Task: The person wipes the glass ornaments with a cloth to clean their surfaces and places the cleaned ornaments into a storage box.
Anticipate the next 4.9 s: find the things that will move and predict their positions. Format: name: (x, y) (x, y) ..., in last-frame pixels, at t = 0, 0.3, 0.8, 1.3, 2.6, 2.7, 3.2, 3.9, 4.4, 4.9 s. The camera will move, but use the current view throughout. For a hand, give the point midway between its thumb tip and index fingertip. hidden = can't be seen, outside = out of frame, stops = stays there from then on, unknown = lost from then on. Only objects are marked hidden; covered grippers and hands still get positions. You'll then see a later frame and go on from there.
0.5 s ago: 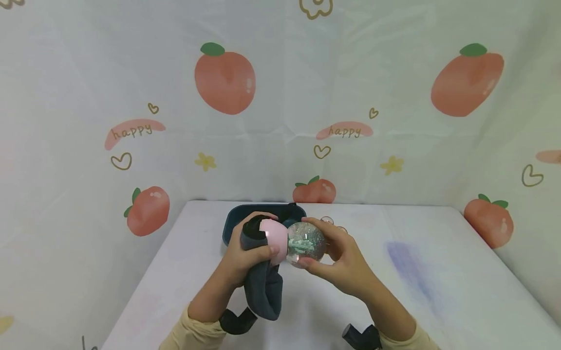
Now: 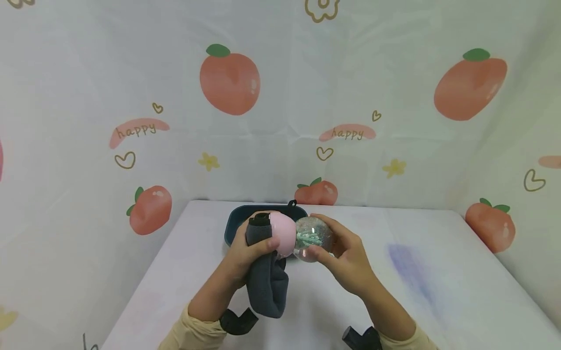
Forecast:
dark gray cleaning cloth: (265, 267) (262, 258) (253, 245) (261, 258) (268, 270) (268, 271) (272, 270) (272, 268) (257, 250) (241, 247)
large snow globe with pale pink base: (301, 238) (309, 225) (305, 239) (300, 248) (303, 242) (304, 242) (309, 250) (308, 243) (319, 221) (294, 217)
left hand: (278, 227) (265, 218) (245, 211) (263, 219) (286, 237) (286, 237) (289, 237) (285, 230) (265, 218) (248, 212)
right hand: (307, 235) (319, 228) (311, 241) (306, 244) (308, 244) (310, 238) (309, 247) (310, 245) (331, 222) (299, 214)

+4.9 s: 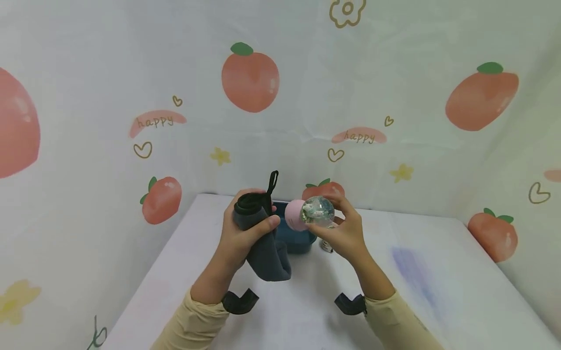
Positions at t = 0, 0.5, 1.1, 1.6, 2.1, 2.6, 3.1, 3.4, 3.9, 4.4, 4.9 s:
large snow globe with pale pink base: (310, 214) (298, 224) (297, 226) (307, 228) stops
small snow globe with bright pink base: hidden (346, 238) (346, 238) (346, 238) (346, 238) (348, 237) (349, 236) (349, 237) (352, 234) (351, 220) (327, 223)
right hand: (313, 212) (296, 216) (292, 220) (316, 209) (343, 224) (343, 232) (342, 238) (343, 243) (346, 239) (344, 223) (327, 227)

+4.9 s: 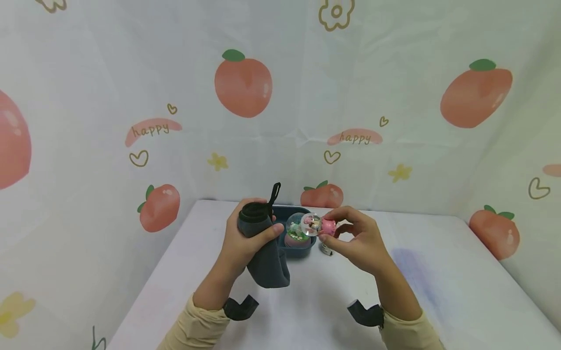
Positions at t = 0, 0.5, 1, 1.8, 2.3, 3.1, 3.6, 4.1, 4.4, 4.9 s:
small snow globe with bright pink base: (317, 226) (294, 224) (286, 231) stops
left hand: (271, 216) (273, 219) (279, 224) (275, 224) (277, 226) (274, 224) stops
right hand: (322, 230) (298, 227) (284, 234) (284, 233) (285, 233) (286, 237) (290, 241) (287, 229) (287, 236) (287, 227)

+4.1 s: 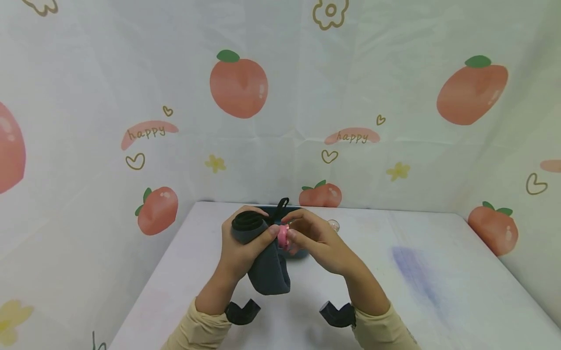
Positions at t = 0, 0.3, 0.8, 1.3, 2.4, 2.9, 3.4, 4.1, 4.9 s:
small snow globe with bright pink base: (280, 235) (280, 236) (281, 235) (279, 235) (280, 234) (282, 236) (285, 238) (297, 212) (312, 206)
right hand: (284, 230) (285, 237) (284, 228) (283, 240) (284, 235) (282, 240) (285, 244) (304, 220) (311, 204)

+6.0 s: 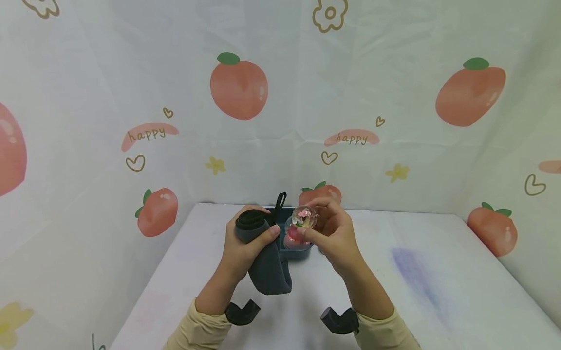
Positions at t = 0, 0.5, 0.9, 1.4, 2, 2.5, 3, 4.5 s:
small snow globe with bright pink base: (302, 224) (296, 227) (286, 227) stops
right hand: (300, 220) (297, 223) (290, 231) (287, 228) (286, 231) (284, 227) (282, 233) (284, 229)

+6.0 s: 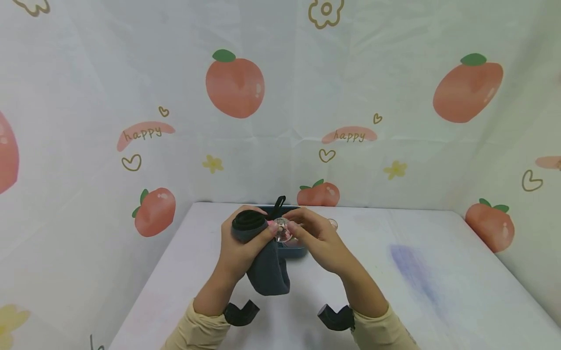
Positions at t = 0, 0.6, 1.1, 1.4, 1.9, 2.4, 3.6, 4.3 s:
dark gray cleaning cloth: (262, 253) (262, 253) (262, 252) (263, 253) (261, 253) (261, 252) (258, 249) (239, 243)
left hand: (268, 224) (268, 223) (267, 223) (267, 223) (266, 222) (267, 222) (260, 217) (241, 210)
right hand: (282, 226) (282, 224) (280, 228) (282, 227) (281, 225) (279, 234) (291, 222) (270, 228)

